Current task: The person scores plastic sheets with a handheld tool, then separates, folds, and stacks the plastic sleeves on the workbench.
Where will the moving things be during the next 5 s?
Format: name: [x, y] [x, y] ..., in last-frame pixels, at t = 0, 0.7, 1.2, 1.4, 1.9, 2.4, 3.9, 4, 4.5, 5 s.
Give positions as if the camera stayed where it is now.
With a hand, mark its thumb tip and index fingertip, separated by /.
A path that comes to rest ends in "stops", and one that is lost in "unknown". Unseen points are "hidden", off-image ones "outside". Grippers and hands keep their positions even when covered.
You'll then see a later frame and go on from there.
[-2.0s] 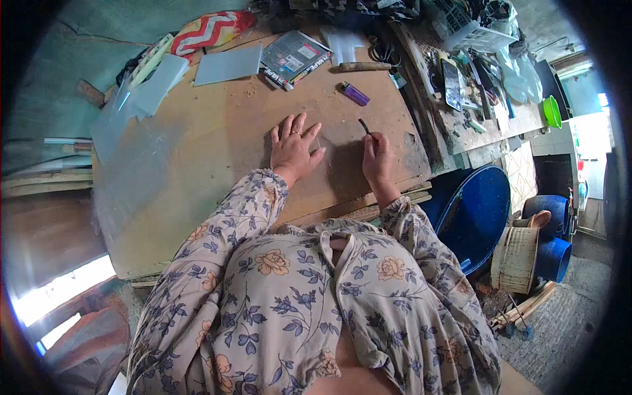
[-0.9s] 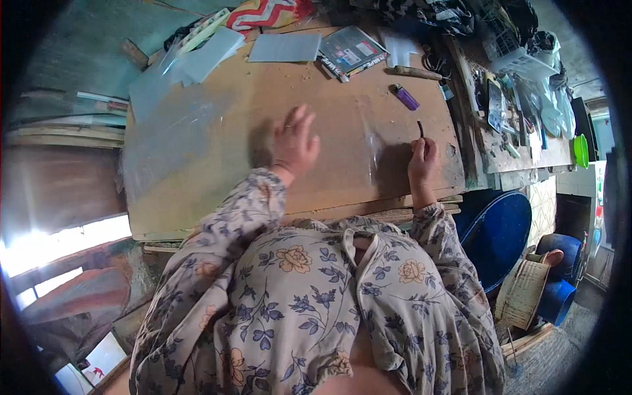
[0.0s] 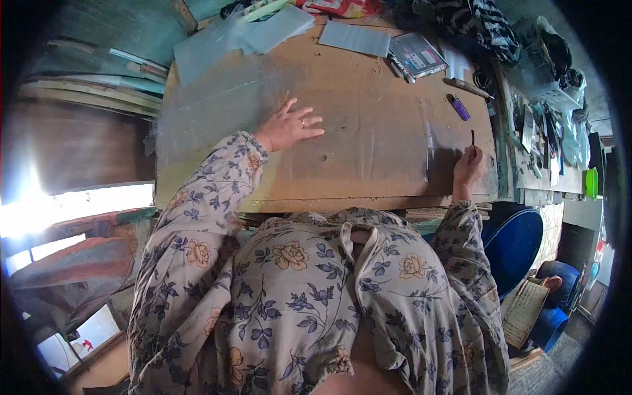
thin black cutting tool: [473, 139] [369, 119] [370, 119] [371, 121] [369, 126] [363, 124] [323, 130] [318, 126] [293, 131] [292, 134]
long clear plastic sheet: [360, 143] [348, 136] [350, 137] [348, 137] [349, 139] [345, 140] stops
left hand: [303, 134]/[322, 134] [283, 131]/[285, 121] [284, 142]/[288, 127] [290, 138]/[287, 120] [289, 150]/[289, 128] [286, 145]/[287, 122] stops
right hand: [469, 146]/[471, 147] [377, 129]/[380, 126] [379, 129]/[382, 126] [381, 130]/[383, 128] [377, 135]/[380, 131] [374, 133]/[376, 129] [339, 137]/[342, 134] [335, 134]/[338, 131] [309, 135]/[312, 132] [309, 136]/[311, 134]

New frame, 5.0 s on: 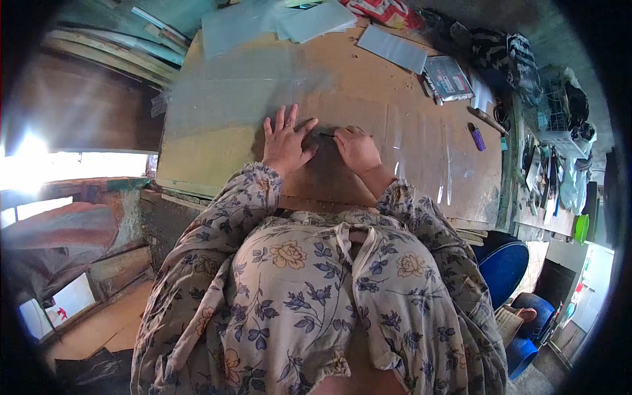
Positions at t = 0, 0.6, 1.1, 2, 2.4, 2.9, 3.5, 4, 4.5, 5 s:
thin black cutting tool: [328, 135] [328, 135] [374, 125] [497, 209] stops
long clear plastic sheet: [367, 146] [368, 146] [369, 147] [401, 160] [400, 157] [407, 133] [278, 26] [228, 84] [231, 95] [253, 94]
right hand: [337, 138]/[339, 137] [337, 139]/[338, 137] [377, 136]/[381, 134] [495, 207]/[495, 211] [491, 205]/[496, 209] [443, 156]/[441, 151] [349, 0]/outside [283, 88]/[280, 82] [295, 110]/[288, 105] [298, 120]/[295, 107]

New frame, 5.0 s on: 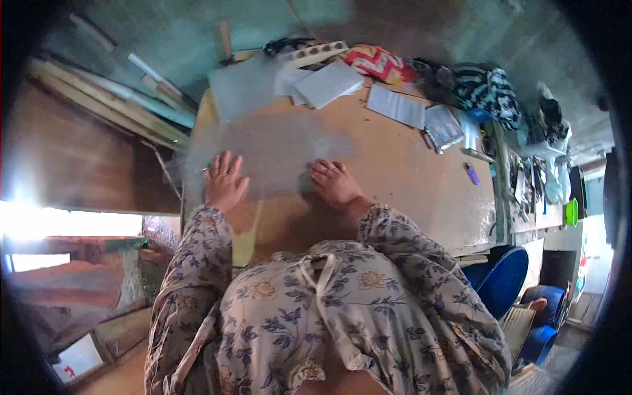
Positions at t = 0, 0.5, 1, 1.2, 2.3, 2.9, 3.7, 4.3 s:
long narrow stack of plastic sleeves: [396, 106] [396, 106] [391, 105] [392, 101] [360, 146] [380, 150] [379, 158] [395, 144]
left hand: [245, 179]/[239, 157] [324, 196]/[321, 166] [334, 197]/[329, 170] [333, 197]/[328, 170] [384, 154]/[344, 137] [406, 172]/[363, 137] [406, 169]/[358, 142] [396, 171]/[390, 161]
right hand: [317, 186]/[313, 173] [380, 160]/[381, 139] [411, 128]/[409, 113] [412, 121]/[411, 121] [402, 191]/[400, 183] [410, 208]/[405, 191] [416, 206]/[408, 195] [408, 181]/[408, 184]

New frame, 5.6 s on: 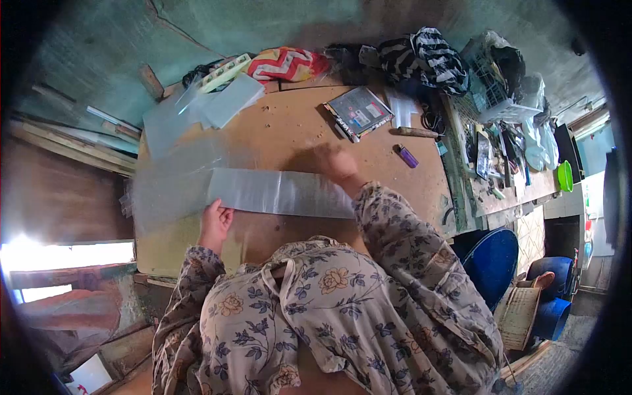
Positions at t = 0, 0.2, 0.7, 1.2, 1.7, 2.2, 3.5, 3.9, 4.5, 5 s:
long narrow stack of plastic sleeves: [281, 193] [283, 190] [290, 183] [313, 197] [300, 212] [339, 231] [324, 206] stops
left hand: [218, 197]/[220, 199] [219, 194]/[218, 195] [241, 184]/[249, 187] [265, 192]/[271, 196] [255, 186]/[264, 185] [292, 213]/[295, 213] [166, 176]/[154, 163] [205, 202]/[194, 180] [193, 203]/[191, 193] [188, 213]/[185, 194]
right hand: [319, 162]/[319, 151] [360, 115]/[355, 104] [302, 154]/[304, 140] [281, 210]/[281, 206] [358, 159]/[359, 162] [302, 213]/[300, 200] [219, 165]/[223, 156] [229, 165]/[230, 152] [153, 173]/[159, 158] [234, 160]/[235, 132]

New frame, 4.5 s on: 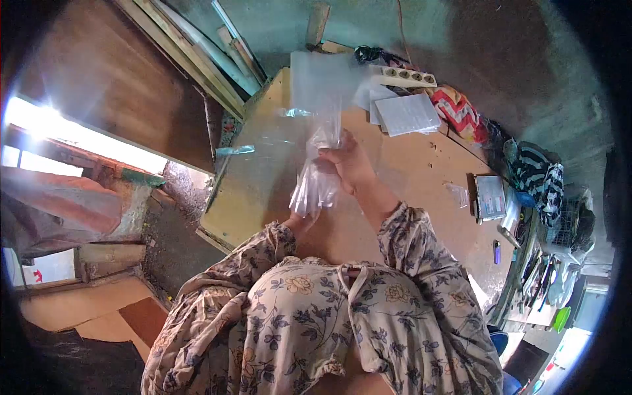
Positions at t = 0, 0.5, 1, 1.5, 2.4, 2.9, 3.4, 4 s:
loose pile of clear plastic sheets: [314, 173] [320, 167] [328, 158] [282, 157] stops
wide bundle of translucent plastic sheets: [324, 81] [324, 81] [325, 78] [334, 74] [369, 163] [378, 163] [378, 162] [376, 143]
left hand: [325, 194]/[321, 178] [318, 203]/[324, 182] [306, 93]/[296, 82] [310, 73]/[306, 72] [336, 171]/[331, 155] [343, 178]/[339, 158] [344, 181]/[343, 163] [340, 164]/[327, 141]
right hand: [322, 148]/[329, 131] [384, 174]/[398, 149] [360, 179]/[360, 159] [353, 184]/[358, 165] [414, 181]/[424, 181] [383, 180]/[389, 173] [377, 171]/[390, 164] [368, 166]/[373, 152]

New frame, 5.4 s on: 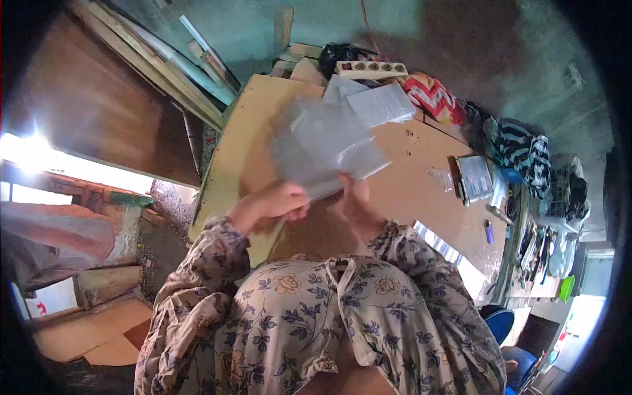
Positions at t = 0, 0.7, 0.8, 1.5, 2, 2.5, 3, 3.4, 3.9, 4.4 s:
long narrow stack of plastic sleeves: [448, 254] [448, 254] [448, 254] [448, 254] [448, 254] [448, 254] [448, 254] [448, 254] [462, 287] [430, 262]
wide bundle of translucent plastic sheets: [331, 143] [339, 117] [321, 86] [308, 81] [310, 79] [466, 66] [449, 111] [449, 118] stops
left hand: [309, 202]/[306, 212] [259, 165]/[245, 147] [260, 166]/[246, 149] [261, 164]/[246, 146] [261, 163]/[249, 144] [261, 167]/[248, 146] [256, 166]/[244, 144] [255, 165]/[243, 147] [390, 244]/[400, 226] [358, 206]/[358, 200]
right hand: [342, 171]/[345, 164] [338, 111]/[341, 106] [334, 70]/[336, 70] [319, 94]/[324, 88] [319, 93]/[325, 88] [468, 90]/[469, 85] [458, 131]/[455, 133] [480, 235]/[491, 228] [411, 252]/[423, 244] [498, 238]/[492, 233]

